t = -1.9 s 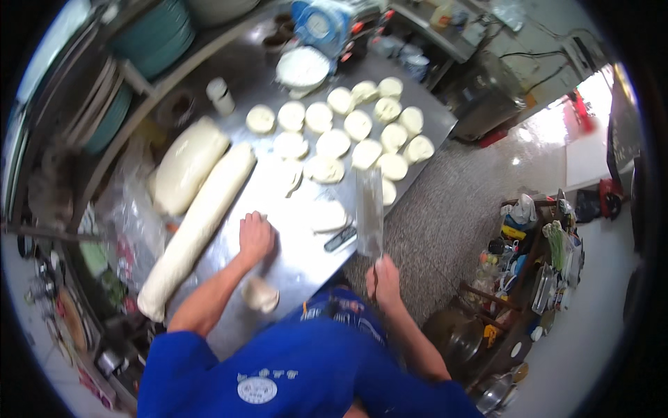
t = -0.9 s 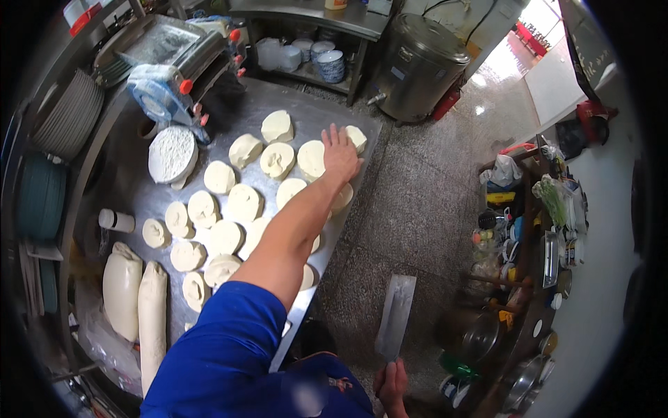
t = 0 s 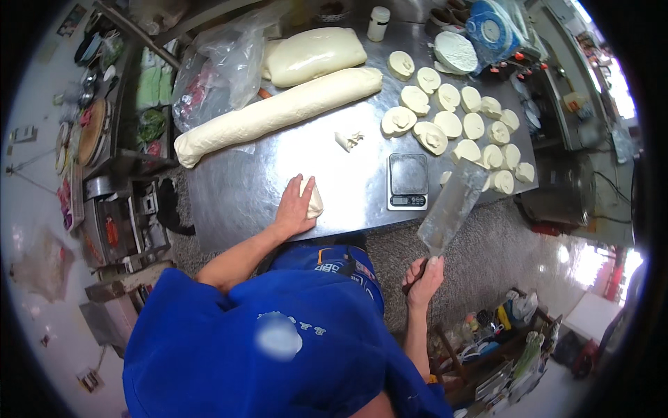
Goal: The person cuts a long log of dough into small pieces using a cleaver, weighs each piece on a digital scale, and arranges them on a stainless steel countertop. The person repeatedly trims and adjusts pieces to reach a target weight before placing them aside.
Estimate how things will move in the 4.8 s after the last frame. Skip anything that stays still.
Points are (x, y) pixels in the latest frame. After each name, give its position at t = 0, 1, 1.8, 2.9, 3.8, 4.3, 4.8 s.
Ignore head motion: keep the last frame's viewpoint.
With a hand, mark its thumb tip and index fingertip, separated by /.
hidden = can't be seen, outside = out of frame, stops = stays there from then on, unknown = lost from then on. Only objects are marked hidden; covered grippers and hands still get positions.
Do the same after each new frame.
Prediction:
steel cleaver: (452, 208) (452, 226) (440, 199) (396, 181) (444, 194) (466, 208) (518, 199)
cut dough piece: (313, 203) (408, 170) (408, 169) (408, 169) (408, 169) (411, 176) (507, 139)
left hand: (314, 215)/(312, 179) (397, 183)/(411, 142) (387, 166)/(386, 153) (386, 184)/(384, 181) (341, 141)/(348, 130) (402, 182)/(423, 160) (510, 151)/(512, 132)
right hand: (436, 256)/(426, 258) (426, 272)/(419, 267) (424, 249)/(418, 243) (398, 206)/(403, 207) (427, 241)/(421, 237) (448, 253)/(440, 252) (513, 226)/(506, 228)

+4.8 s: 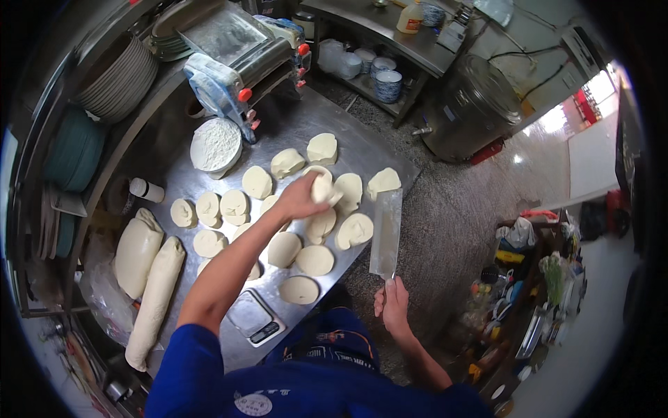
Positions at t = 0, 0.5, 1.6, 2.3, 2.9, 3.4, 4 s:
steel cleaver: (386, 234) (379, 199) (323, 173) stops
long dough log: (155, 301) (155, 301) (157, 315) (174, 359) (224, 380) (203, 397) (193, 403)
cut dough piece: (323, 187) (324, 135) hidden (266, 258) stops
lump of dough scraps: (193, 313) (193, 313) (204, 303) (192, 300) stops
left hand: (328, 206)/(321, 174) (335, 150)/(327, 123) (215, 304)/(202, 293) (172, 370)/(176, 342) (192, 371)/(198, 361) (200, 406)/(204, 396) (245, 335)/(237, 322)
right hand: (389, 280)/(383, 287) (392, 246)/(392, 236) (184, 270)/(160, 257) (188, 389)/(201, 388) outside/(287, 412) (227, 376)/(204, 375) (307, 275)/(304, 255)

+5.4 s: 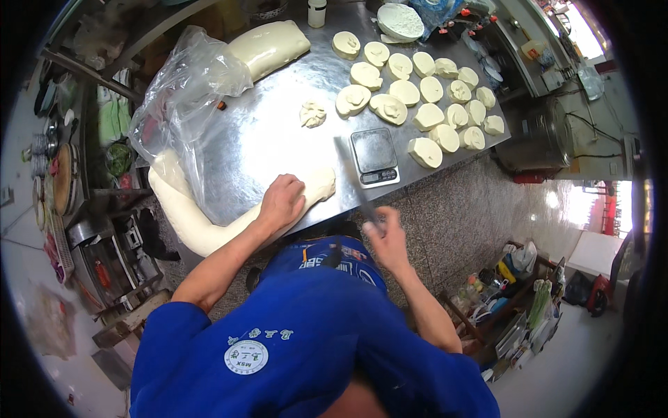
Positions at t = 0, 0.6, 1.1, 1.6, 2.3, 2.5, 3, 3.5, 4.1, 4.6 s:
steel cleaver: (353, 178) (312, 207) (301, 175) (407, 160) (392, 171) (403, 178) (403, 184) (373, 181) (353, 154) (395, 156)
long dough log: (217, 240) (190, 248) (190, 247) (255, 232) stops
cut dough piece: hidden (319, 182) (319, 182) (352, 155) (366, 156) stops
lump of dough scraps: (312, 114) (312, 114) (312, 114) (312, 114) (312, 114) (307, 118) (284, 136) (276, 137) stops
left hand: (302, 199)/(302, 187) (305, 210)/(306, 202) (304, 206)/(304, 184) (350, 170)/(352, 141) (343, 134)/(342, 126) (317, 121)/(323, 108) (290, 137)/(283, 120) (353, 150)/(348, 152) (339, 164)/(337, 162) (274, 131)/(274, 130)
right hand: (370, 224)/(381, 211) (334, 244)/(337, 246) (325, 212)/(326, 216) (416, 202)/(413, 206) (402, 204)/(398, 213) (407, 211)/(399, 220) (406, 222)/(398, 234) (384, 220)/(375, 233) (359, 185)/(363, 190) (400, 200)/(392, 213)

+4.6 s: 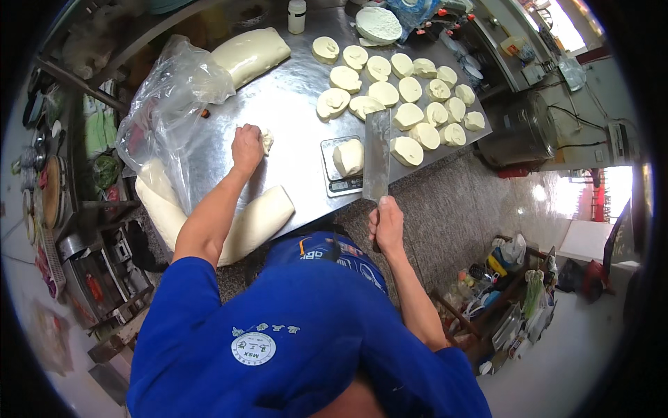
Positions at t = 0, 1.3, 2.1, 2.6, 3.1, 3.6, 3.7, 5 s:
steel cleaver: (377, 156) (371, 147) (410, 166) (361, 177) (341, 151) (396, 152) (405, 154) (371, 176)
cut dough piece: (349, 158) (349, 158) (352, 164) (312, 74) stops
left hand: (258, 136)/(258, 136) (264, 135)/(263, 136) (347, 175)/(363, 144) (342, 174)/(333, 172) (319, 170)/(317, 170) (256, 142)/(254, 140) (269, 136)/(264, 128) (306, 105)/(297, 98)
right hand: (384, 198)/(377, 211) (383, 187)/(375, 199) (416, 204)/(407, 215) (387, 213)/(385, 225) (366, 188)/(364, 197) (407, 194)/(400, 204) (413, 195)/(405, 206) (385, 220)/(378, 222)

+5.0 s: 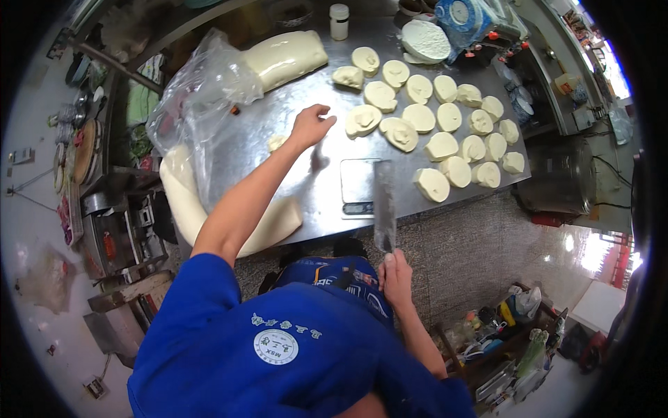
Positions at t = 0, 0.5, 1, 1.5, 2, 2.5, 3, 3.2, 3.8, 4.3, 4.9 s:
steel cleaver: (384, 206) (284, 235) (284, 233) (291, 201) (394, 222) (391, 195) (390, 210) (396, 215) (395, 217) (404, 216) (395, 235)
long dough log: (194, 228) (200, 246) (196, 244) (199, 245) (224, 247) stops
cut dough piece: hidden (288, 214) (288, 214) (288, 214) (322, 204) (374, 181) (360, 185) stops
left hand: (330, 118)/(324, 109) (274, 237)/(276, 227) (275, 238)/(276, 226) (281, 240)/(287, 221) (315, 213)/(332, 191) (356, 193)/(373, 161) (285, 148)/(285, 139) (284, 145)/(283, 142) (339, 154)/(342, 151) (317, 147)/(320, 141) (323, 168)/(319, 139)
right hand: (388, 255)/(381, 255) (303, 281)/(306, 275) (294, 267)/(301, 267) (306, 245)/(308, 247) (387, 267)/(378, 273) (394, 236)/(394, 238) (390, 250)/(386, 254) (392, 257)/(386, 262) (390, 259)/(382, 266) (395, 261)/(386, 262) (388, 263)/(386, 265)

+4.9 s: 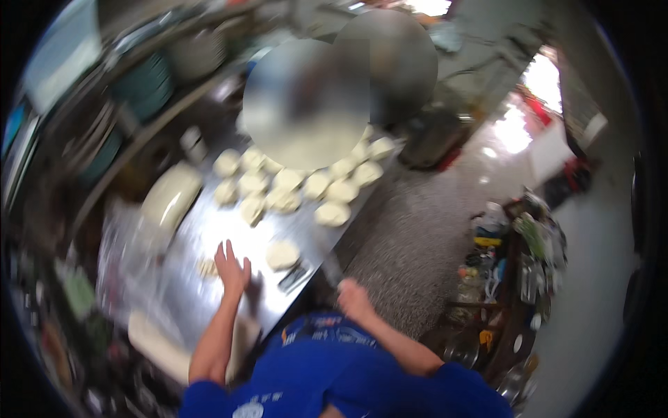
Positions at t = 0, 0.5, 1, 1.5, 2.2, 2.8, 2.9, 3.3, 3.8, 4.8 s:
steel cleaver: (330, 265) (342, 237) (399, 281) (418, 290) (440, 324) (432, 313) (430, 311) (418, 301) (298, 325) (294, 286)
long dough log: (173, 357) hidden hidden hidden hidden (240, 330) (240, 333) (219, 380) (199, 390) (191, 362)
cut dough piece: (282, 254) (267, 239) (213, 216) (219, 223) stops
left hand: (247, 260)/(229, 241) (268, 244)/(267, 226) (226, 221)/(216, 220) (249, 249)/(244, 241) (313, 269)/(311, 280) (262, 314)/(260, 311) (256, 321)/(257, 320) (244, 330)/(249, 336) (258, 329)/(226, 310) (262, 305)/(239, 281)
right hand: (342, 287)/(343, 289) (351, 273)/(347, 278) (392, 315)/(386, 319) (415, 318)/(407, 326) (430, 340)/(426, 344) (421, 335)/(422, 339) (420, 333)/(422, 338) (419, 338)/(421, 337) (324, 348)/(331, 352) (318, 312)/(322, 309)

